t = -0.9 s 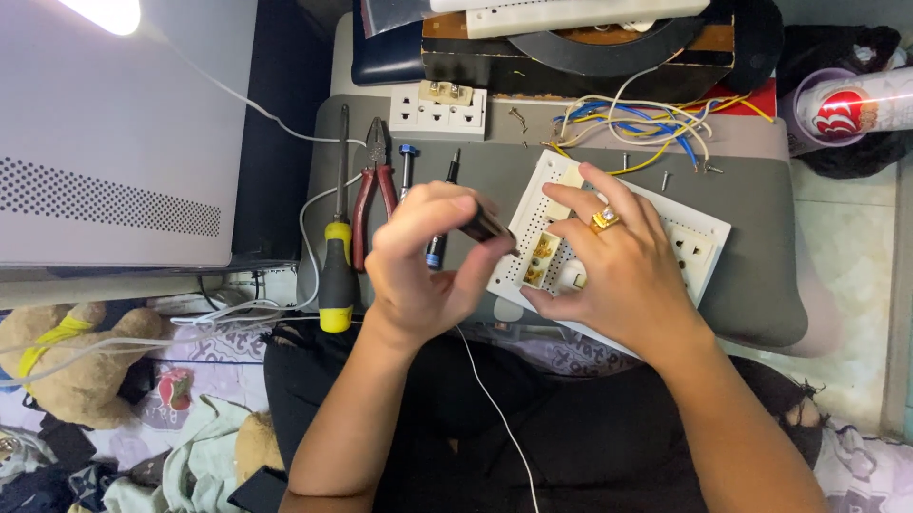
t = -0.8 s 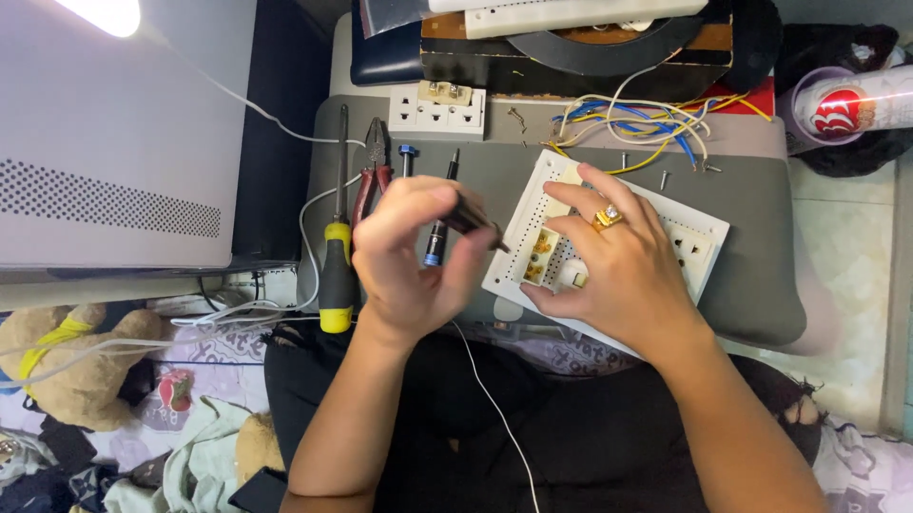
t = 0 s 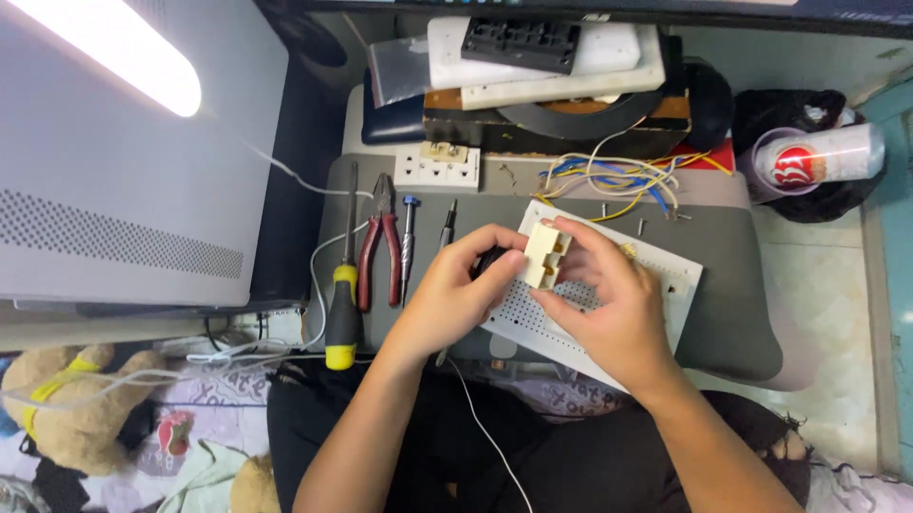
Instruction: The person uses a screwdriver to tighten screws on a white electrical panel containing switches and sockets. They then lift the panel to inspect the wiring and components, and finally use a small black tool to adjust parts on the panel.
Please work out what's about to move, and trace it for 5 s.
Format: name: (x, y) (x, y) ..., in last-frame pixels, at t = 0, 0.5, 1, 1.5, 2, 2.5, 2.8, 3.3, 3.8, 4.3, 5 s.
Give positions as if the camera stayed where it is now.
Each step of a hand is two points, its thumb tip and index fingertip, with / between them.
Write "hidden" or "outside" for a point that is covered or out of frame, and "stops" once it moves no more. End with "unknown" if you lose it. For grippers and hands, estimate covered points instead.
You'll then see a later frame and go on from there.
black-handled screwdriver: (486, 261) (522, 257) (518, 256) (425, 221) (476, 221) (441, 208) (420, 201) (387, 189) (425, 187) (527, 248) (559, 278)
cream fuse holder with brass contacts: (545, 256) (573, 259) (574, 254) (468, 223) (505, 228) (471, 198) (469, 197) (456, 196) stops
left hand: (521, 255)/(531, 258) (560, 282)/(565, 257) (561, 282)/(567, 251) (453, 232)/(464, 215) (487, 243)/(505, 202) (441, 201)/(460, 160) (447, 216)/(456, 180) (419, 228)/(426, 174) (444, 206)/(454, 200) (566, 284)/(556, 271) (585, 291)/(567, 301)
right hand: (534, 293)/(557, 223) (617, 247)/(566, 230) (600, 250)/(551, 226) (578, 279)/(550, 260) (599, 270)/(572, 242) (608, 260)/(591, 231) (606, 258)/(592, 230) (603, 257)/(588, 234) (601, 263)/(582, 233) (613, 250)/(576, 227) (614, 248)/(576, 231)

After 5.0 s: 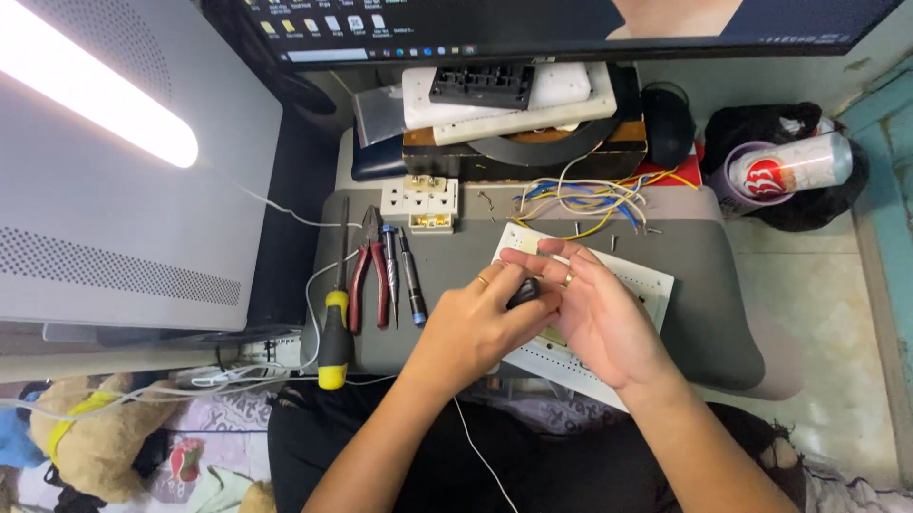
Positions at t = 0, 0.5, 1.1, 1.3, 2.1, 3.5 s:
black-handled screwdriver: (524, 292) (514, 279) (473, 198) (471, 198) (427, 264) (435, 271)
silver and red beer can: (792, 167) (792, 167) (792, 167) (792, 167) (798, 164) (814, 159)
left hand: (548, 303)/(532, 313) (542, 308)/(537, 312) (476, 227)/(491, 210) (473, 226)/(490, 210) (451, 257)/(474, 258) (459, 264)/(483, 268)
right hand: (575, 263)/(541, 249) (564, 270)/(535, 252) (628, 238)/(622, 218) (625, 238)/(615, 224) (796, 171)/(860, 155) (823, 148)/(869, 142)

